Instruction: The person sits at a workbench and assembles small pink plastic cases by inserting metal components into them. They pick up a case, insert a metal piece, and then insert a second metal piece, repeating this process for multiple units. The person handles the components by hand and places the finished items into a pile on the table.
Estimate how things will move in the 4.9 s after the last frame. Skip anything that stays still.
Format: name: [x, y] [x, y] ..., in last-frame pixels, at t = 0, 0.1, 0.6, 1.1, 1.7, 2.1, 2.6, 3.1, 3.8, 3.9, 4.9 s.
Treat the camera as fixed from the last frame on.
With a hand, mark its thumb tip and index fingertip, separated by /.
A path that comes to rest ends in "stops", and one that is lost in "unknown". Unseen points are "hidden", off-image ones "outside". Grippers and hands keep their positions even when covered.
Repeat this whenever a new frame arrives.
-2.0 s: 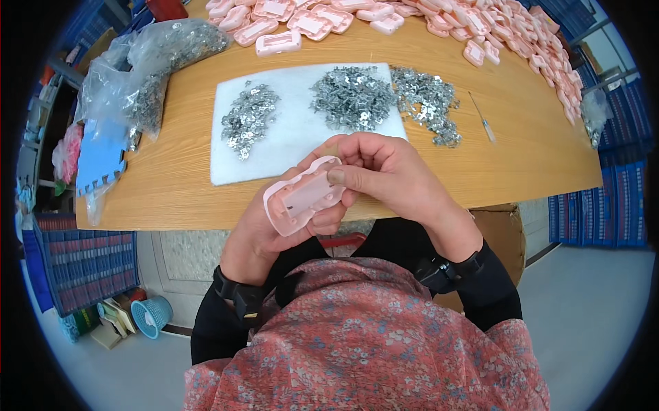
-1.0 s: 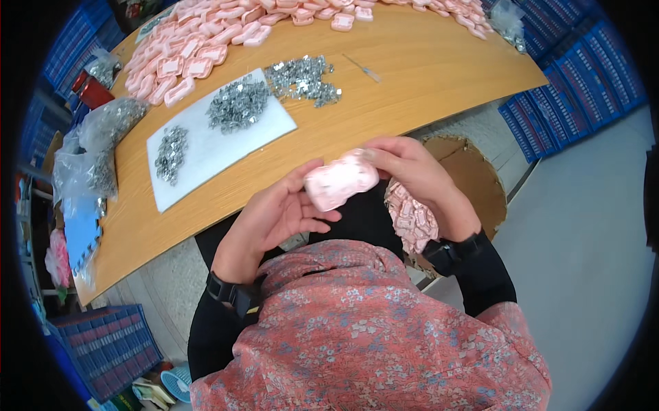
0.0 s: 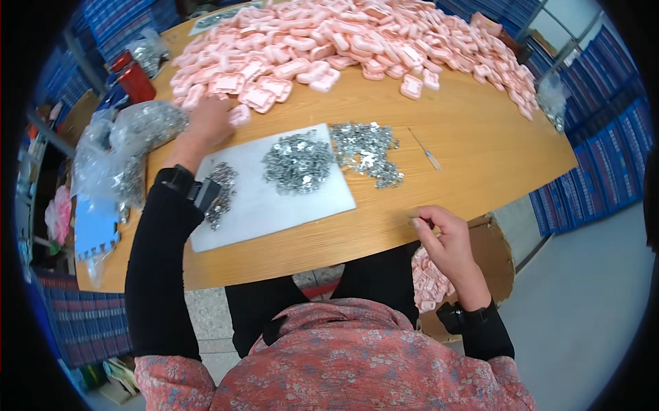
pink plastic case: [236, 117] [233, 118] [234, 123] [211, 104] [285, 219] [305, 227] [307, 228] [297, 221] [287, 215] [289, 215] [305, 213]
small metal battery contact: hidden hidden hidden hidden hidden hidden [398, 144] [335, 196] [318, 210] [319, 210] [328, 212]
left hand: [229, 126]/[229, 112] [228, 128]/[227, 113] [236, 134]/[231, 115] [218, 104]/[216, 96] [287, 203]/[300, 190] [308, 213]/[324, 203] [283, 194]/[329, 203] [311, 210]/[317, 194] [307, 207]/[307, 187] [306, 205]/[307, 187] [287, 204]/[313, 191]
right hand: [416, 223]/[417, 217] [413, 219]/[415, 213] [399, 212]/[401, 208] [416, 196]/[419, 188] [397, 179]/[398, 170] [390, 183]/[391, 175] [401, 147]/[402, 138] [346, 196]/[343, 186] [322, 213]/[322, 200] [323, 212]/[323, 200] [333, 212]/[326, 190]

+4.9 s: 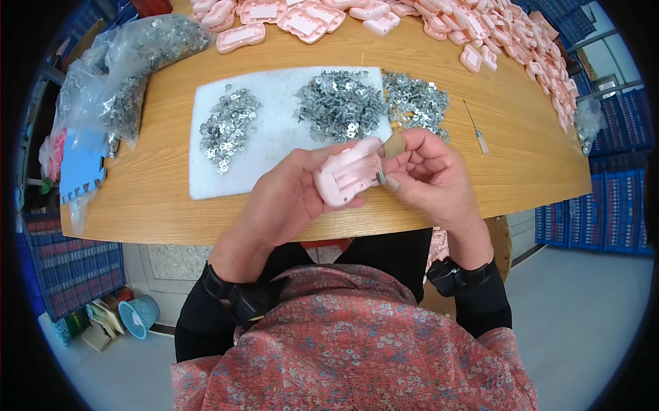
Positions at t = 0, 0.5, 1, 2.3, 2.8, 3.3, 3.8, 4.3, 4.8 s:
pink plastic case: [349, 172] [337, 187] [342, 187] [348, 190] [356, 196] [318, 177] [315, 179] [331, 176] [322, 165]
small metal battery contact: [381, 178] [373, 167] [354, 164] hidden hidden hidden hidden hidden hidden
left hand: [329, 156]/[359, 144] [328, 152]/[360, 153] [335, 153]/[368, 162] [339, 154]/[363, 152] [345, 174]/[361, 152] [318, 153]/[352, 158] [317, 152]/[352, 153] [341, 161]/[360, 160] [322, 143]/[351, 148]
right hand: [387, 179]/[383, 150] [383, 170]/[384, 152] [364, 169]/[366, 156] [365, 167]/[363, 153] [379, 161]/[372, 148] [356, 168]/[363, 148] [353, 166]/[367, 137] [352, 162]/[361, 135] [341, 192]/[358, 139]

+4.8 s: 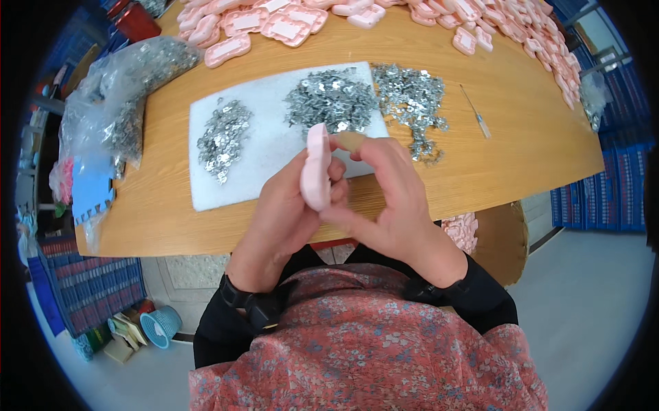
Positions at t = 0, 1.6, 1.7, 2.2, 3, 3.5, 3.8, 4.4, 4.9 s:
pink plastic case: [316, 167] [266, 205] [266, 205] [265, 205] [251, 168] [262, 178] [274, 186] [292, 189] [295, 188]
small metal battery contact: hidden hidden hidden [284, 113] [275, 154] [291, 164] [281, 162] hidden hidden
left hand: [314, 146]/[343, 148] [261, 190]/[284, 162] [260, 191]/[284, 163] [261, 190]/[280, 163] [268, 157]/[254, 126] [278, 167]/[271, 136] [238, 151]/[286, 141] [260, 149]/[308, 153] [266, 152]/[308, 150]
right hand: [335, 193]/[346, 139] [297, 130]/[283, 117] [296, 129]/[282, 117] [296, 115]/[281, 107] [289, 156]/[284, 136] [294, 158]/[290, 138] [288, 162]/[284, 137] [293, 165]/[280, 152] [300, 158]/[298, 137]

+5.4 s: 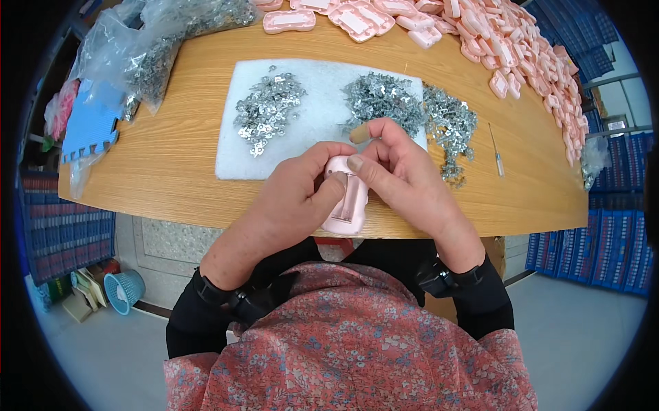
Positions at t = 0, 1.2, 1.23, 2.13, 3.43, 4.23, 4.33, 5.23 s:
pink plastic case: [346, 193] [259, 182] [248, 183] [281, 165] [311, 168] [337, 193] [338, 193] [311, 193]
left hand: [335, 173]/[351, 159] [253, 158]/[292, 140] [247, 162]/[286, 141] [293, 147]/[304, 126] [288, 134]/[325, 133] [326, 169]/[333, 142] [334, 176]/[338, 146] [321, 157]/[353, 166]
right hand: [354, 161]/[359, 143] [359, 155]/[361, 139] [350, 151]/[351, 136] [318, 151]/[324, 130] [342, 150]/[337, 134] [352, 152]/[344, 138] [353, 154]/[348, 139] [349, 171]/[347, 162]

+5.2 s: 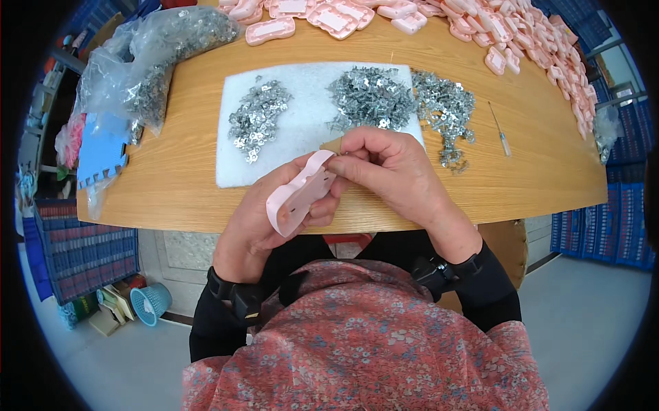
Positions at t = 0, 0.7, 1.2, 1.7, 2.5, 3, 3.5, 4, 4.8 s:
pink plastic case: [302, 192] [365, 198] [436, 239] hidden hidden hidden hidden hidden hidden
pink plastic case: [333, 21] [333, 21] [333, 21] [333, 21] [341, 14] [323, 100] [320, 164] [318, 165] [333, 151]
small metal battery contact: hidden hidden hidden hidden hidden hidden hidden [423, 124] [376, 136]
left hand: [305, 157]/[341, 162] [348, 156]/[396, 174] [423, 230]/[431, 224] [385, 122]/[385, 119] [334, 25]/outside [297, 67]/[344, 60] [306, 135]/[341, 125] [331, 152]/[343, 131] [330, 125]/[355, 113]
right hand: [338, 167]/[336, 159] [403, 181]/[390, 166] [461, 240]/[453, 222] [517, 255]/[516, 249] [501, 211]/[498, 206] [443, 189]/[447, 184] [456, 145]/[458, 134] [429, 128]/[432, 121] [383, 141]/[386, 127]

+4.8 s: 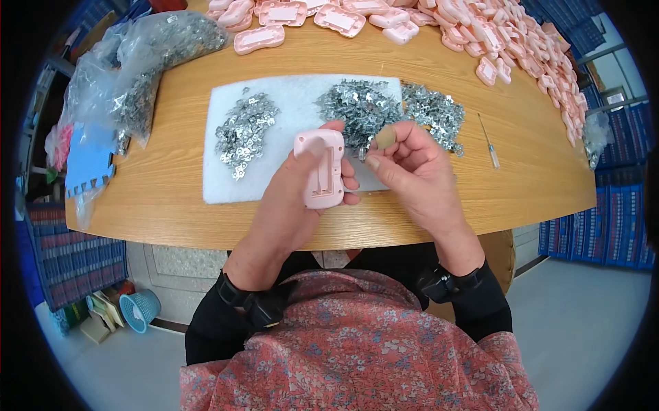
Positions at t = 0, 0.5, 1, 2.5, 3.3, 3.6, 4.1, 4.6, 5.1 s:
pink plastic case: [320, 169] [331, 177] [333, 179] [309, 180] [371, 175] [346, 232] [302, 231] [272, 162] [277, 161]
small metal battery contact: [364, 154] [339, 152] [339, 149] hidden hidden hidden hidden hidden hidden
left hand: [318, 144]/[343, 129] [306, 140]/[350, 142] [312, 142]/[353, 154] [306, 146]/[342, 152] [327, 168]/[346, 145] [347, 196]/[372, 192] [301, 204]/[340, 201] [297, 161]/[297, 129] [302, 157]/[299, 125]
right hand: [371, 159]/[375, 145] [348, 161]/[355, 147] [349, 155]/[351, 144] [353, 168]/[351, 152] [385, 198]/[385, 167] [374, 214]/[367, 195] [335, 134]/[322, 127] [320, 158]/[311, 147] [325, 161]/[326, 145]

